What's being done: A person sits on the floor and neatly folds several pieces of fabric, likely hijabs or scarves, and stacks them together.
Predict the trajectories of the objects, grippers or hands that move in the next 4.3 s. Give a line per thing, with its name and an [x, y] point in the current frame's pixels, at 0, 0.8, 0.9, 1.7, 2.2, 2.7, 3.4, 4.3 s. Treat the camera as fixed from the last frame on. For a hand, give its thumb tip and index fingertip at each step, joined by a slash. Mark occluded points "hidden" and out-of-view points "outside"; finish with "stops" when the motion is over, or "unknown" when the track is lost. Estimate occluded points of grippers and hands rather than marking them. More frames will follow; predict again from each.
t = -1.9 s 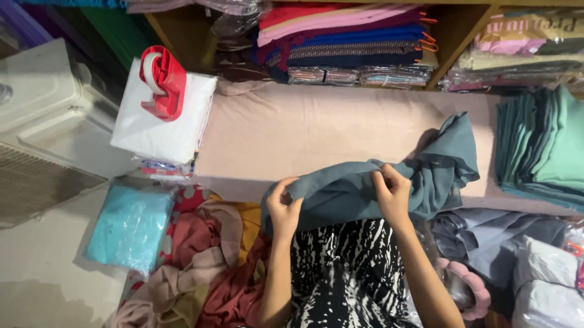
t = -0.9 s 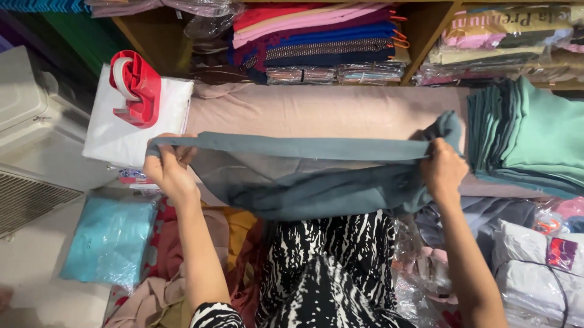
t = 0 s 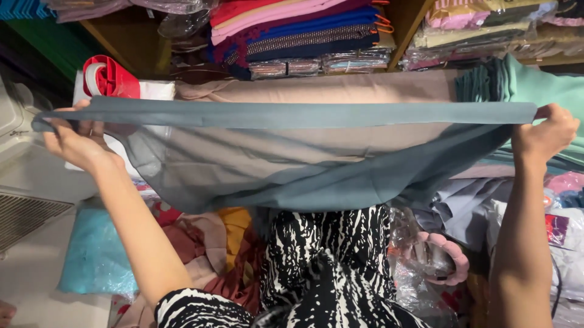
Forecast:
gray-teal sheer scarf: [301, 159] [328, 175] [324, 177] [320, 184] [318, 189] [321, 181] [315, 185] [318, 184]
left hand: [47, 119]/[59, 113] [338, 216]/[344, 214] [340, 214]/[344, 214] [287, 158]/[291, 154] [298, 143]/[296, 141] [310, 183]/[311, 182] [330, 206]/[333, 195] [335, 210]/[345, 211]
right hand: [530, 112]/[537, 119] [345, 204]/[348, 204] [344, 208]/[347, 205] [407, 212]/[411, 213] [390, 163]/[387, 175] [364, 183]/[371, 182] [344, 209]/[341, 214] [339, 213]/[334, 197]

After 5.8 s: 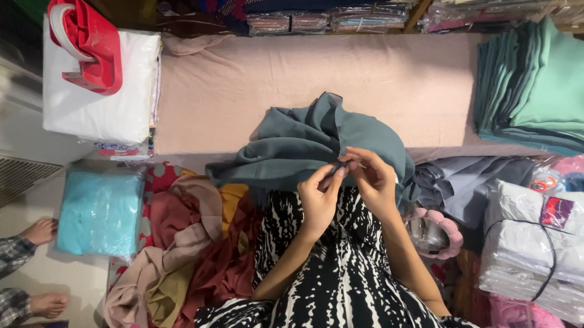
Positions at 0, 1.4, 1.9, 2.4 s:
left hand: [342, 168]/[345, 166] [342, 159]/[350, 149] stops
right hand: [353, 161]/[346, 149] [347, 152]/[343, 155] [347, 149]/[340, 145] [348, 146]/[343, 146]

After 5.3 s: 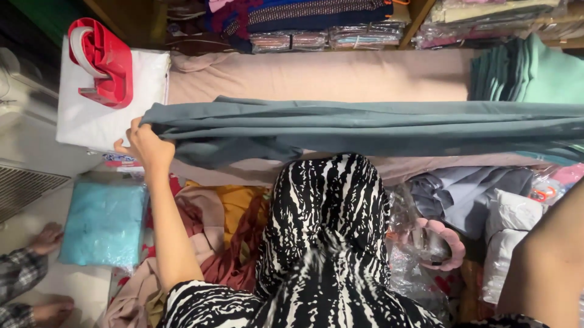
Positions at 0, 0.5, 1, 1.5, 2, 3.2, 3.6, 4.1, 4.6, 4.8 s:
gray-teal sheer scarf: [351, 128] [333, 137] [323, 137] [320, 136] [338, 142] [329, 144] stops
left hand: [168, 137]/[159, 126] [200, 158]/[206, 141] [303, 154]/[306, 144] [289, 142]/[284, 132] [298, 132]/[296, 126] [310, 148]/[316, 139] [328, 154]/[328, 148] [341, 178]/[345, 172] [342, 179]/[343, 176] [341, 179]/[341, 176]

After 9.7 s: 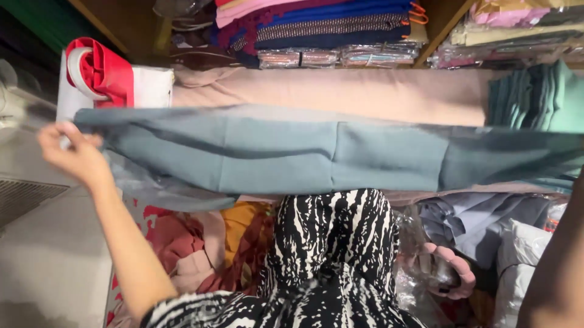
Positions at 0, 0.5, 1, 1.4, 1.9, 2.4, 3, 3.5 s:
gray-teal sheer scarf: [319, 155] [313, 155] [314, 162] [313, 161] [314, 161] [314, 163] [321, 171] [320, 170]
left hand: [69, 127]/[67, 130] [259, 239]/[257, 237] [336, 224]/[333, 228] [338, 228]/[336, 231] [334, 230]/[341, 234] [334, 231]/[342, 237] [333, 125]/[331, 122] [330, 128]/[327, 124]

